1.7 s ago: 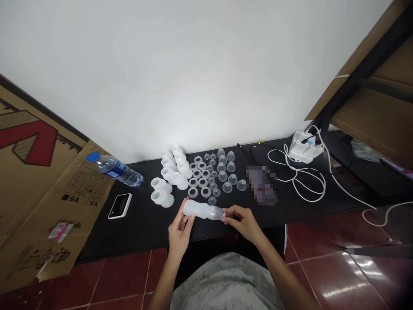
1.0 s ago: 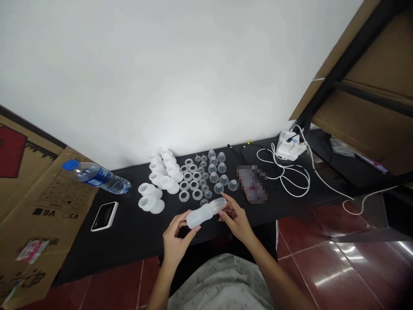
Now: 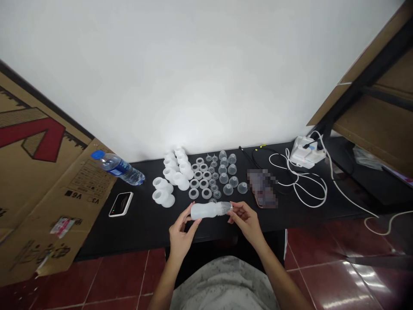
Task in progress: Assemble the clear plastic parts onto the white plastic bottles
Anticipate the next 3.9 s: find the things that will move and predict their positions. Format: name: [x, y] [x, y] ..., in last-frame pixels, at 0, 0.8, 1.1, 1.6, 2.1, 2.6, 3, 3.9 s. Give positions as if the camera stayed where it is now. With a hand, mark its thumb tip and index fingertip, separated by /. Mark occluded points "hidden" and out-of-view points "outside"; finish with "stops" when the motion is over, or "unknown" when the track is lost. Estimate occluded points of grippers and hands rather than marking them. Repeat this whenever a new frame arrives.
white bottle with clear cap: [211, 209] [211, 213] [213, 213] [211, 216] [213, 216] [180, 220] [159, 209] [158, 208]
left hand: [199, 218]/[192, 204] [199, 221]/[195, 208] [201, 221]/[196, 208] [203, 225]/[198, 211] [211, 227]/[209, 216] [188, 224]/[180, 220] [170, 214]/[158, 213] [207, 204]/[208, 203]
right hand: [229, 211]/[230, 206] [227, 216]/[233, 216] [230, 214]/[234, 213] [227, 218]/[227, 212] [230, 219]/[227, 202] [230, 214]/[225, 209] [220, 210]/[218, 207] [219, 203]/[215, 203]

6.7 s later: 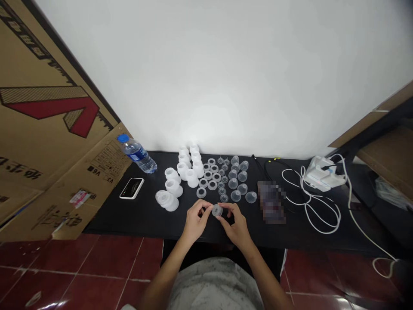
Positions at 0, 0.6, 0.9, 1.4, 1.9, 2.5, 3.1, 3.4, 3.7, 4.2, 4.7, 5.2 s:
white plastic bottle: [192, 178] [192, 178] [192, 178] [192, 178] [192, 178] [192, 178] [189, 206] [197, 210] [208, 209] [211, 208] [208, 201] [209, 201]
translucent screw ring: [217, 210] [219, 209] [217, 212] [220, 212] [220, 212] [224, 211] [225, 210] [225, 210] [227, 208] [237, 203] [234, 204] [230, 203]
clear bottle nipple: [217, 210] [219, 209] [217, 211] [220, 210] [221, 210] [221, 206] [222, 205] [222, 206] [227, 205] [238, 201] [237, 203] [234, 203]
left hand: [211, 206]/[212, 210] [212, 212]/[215, 212] [210, 206]/[211, 210] [213, 208]/[214, 209] [213, 209]/[215, 209] [201, 194]/[191, 178] [193, 212]/[193, 208] [197, 213]/[197, 211] [213, 213]/[201, 195] [212, 214]/[207, 203] [207, 204]/[203, 195] [205, 205]/[201, 191]
right hand: [219, 216]/[221, 207] [221, 213]/[224, 206] [219, 216]/[220, 209] [218, 218]/[219, 205] [219, 217]/[221, 206] [221, 214]/[223, 206] [222, 213]/[224, 205] [222, 214]/[224, 206] [226, 210]/[227, 203] [241, 204]/[232, 199] [236, 205]/[232, 203] [233, 206]/[234, 202]

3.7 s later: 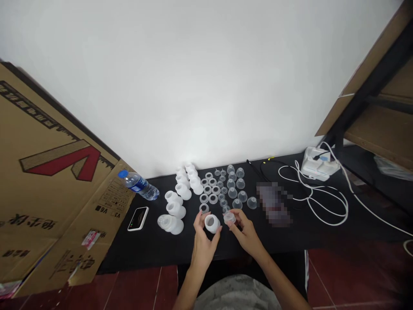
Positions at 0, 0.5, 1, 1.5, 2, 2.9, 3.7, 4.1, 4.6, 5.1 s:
white plastic bottle: [212, 224] [214, 222] [211, 216] [212, 215] [215, 217] [216, 218] [213, 217] [214, 220] [217, 220] [218, 220]
translucent screw ring: [229, 219] [237, 212] [234, 213] [231, 213] [228, 215] [229, 217] [226, 216] [227, 221] [229, 220] [231, 220]
clear bottle nipple: [228, 215] [238, 210] [237, 211] [234, 212] [234, 215] [234, 217] [231, 216] [232, 221] [234, 220] [236, 219]
left hand: [217, 227]/[202, 211] [216, 228]/[209, 217] [209, 219]/[205, 210] [207, 220]/[202, 207] [210, 221]/[205, 208] [211, 222]/[206, 210] [207, 218]/[204, 209] [206, 220]/[203, 209] [211, 225]/[207, 211] [213, 226]/[208, 212]
right hand: [228, 221]/[228, 214] [240, 211]/[232, 209] [235, 214]/[233, 212] [233, 216]/[235, 212] [234, 215]/[234, 213] [235, 213]/[237, 218] [233, 216]/[232, 215] [233, 216]/[237, 231] [236, 213]/[240, 229] [237, 213]/[242, 226]

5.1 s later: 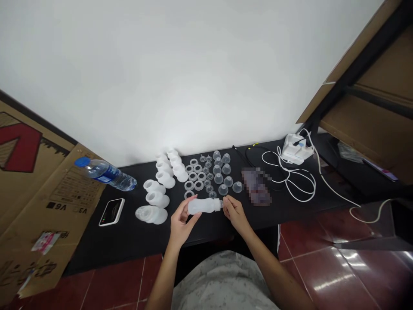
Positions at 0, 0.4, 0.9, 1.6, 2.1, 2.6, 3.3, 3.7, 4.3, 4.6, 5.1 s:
white plastic bottle: [204, 206] [202, 205] [206, 218] [203, 208] [204, 207] [206, 209] [204, 208] [199, 206] stops
clear dome cap: [237, 187] [237, 187] [237, 187] [237, 187] [237, 187] [237, 187] [237, 187] [237, 187] [235, 198] [233, 201] [238, 198]
left hand: [199, 212]/[194, 198] [199, 211]/[193, 197] [184, 206]/[191, 202] [200, 211]/[197, 202] [201, 211]/[198, 201] [204, 214]/[201, 205] [198, 209]/[198, 204] [191, 205]/[193, 201] [193, 205]/[193, 200] [192, 204]/[192, 198] [195, 206]/[192, 200]
right hand: [224, 198]/[228, 209] [215, 208]/[216, 197] [222, 197]/[221, 207] [215, 208]/[215, 202] [215, 208]/[215, 198] [217, 204]/[215, 201] [215, 208]/[215, 201] [236, 193]/[234, 185] [236, 200]/[238, 201] [237, 205]/[238, 203] [241, 199]/[241, 198]

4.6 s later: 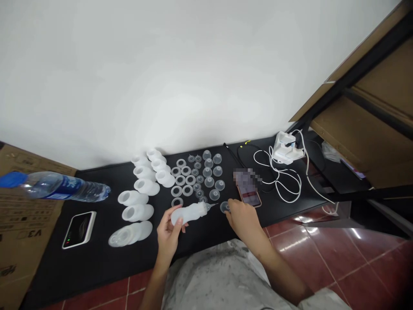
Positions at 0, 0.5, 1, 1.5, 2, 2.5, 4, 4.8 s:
white plastic bottle: [188, 214] [191, 214] [190, 212] [190, 213] [190, 216] [191, 219] [185, 228] [154, 226]
translucent screw ring: [203, 208] [205, 210] [204, 208] [202, 209] [202, 215] [203, 220] [184, 228] [150, 227]
clear bottle nipple: [210, 207] [212, 207] [210, 205] [208, 208] [208, 213] [208, 219] [184, 226] [147, 227]
clear dome cap: [225, 207] [230, 202] [225, 201] [211, 207] [211, 211] [211, 217] [184, 226] [146, 227]
left hand: [181, 216]/[180, 207] [184, 217]/[181, 208] [183, 216]/[181, 206] [184, 217]/[182, 205] [184, 217]/[184, 206] [185, 220]/[185, 208] [192, 227]/[190, 217] [166, 229]/[159, 233]
right hand: [229, 211]/[230, 209] [233, 205]/[233, 204] [231, 201]/[231, 201] [214, 207]/[216, 204] [214, 214]/[217, 211] [213, 219]/[221, 217] [186, 241]/[185, 216] [204, 205]/[202, 199]

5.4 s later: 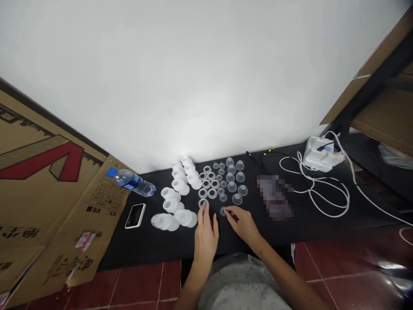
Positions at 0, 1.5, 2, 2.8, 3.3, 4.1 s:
translucent screw ring: [203, 204] [224, 212] [223, 213] [224, 213] [226, 213] [227, 218]
left hand: [214, 216]/[211, 205] [222, 217]/[222, 207] [221, 219]/[222, 207] [223, 219]/[224, 207] [226, 219]/[225, 208] [227, 223]/[226, 214]
right hand: [226, 212]/[222, 210] [230, 221]/[225, 206] [224, 213]/[222, 210] [226, 212]/[223, 213] stops

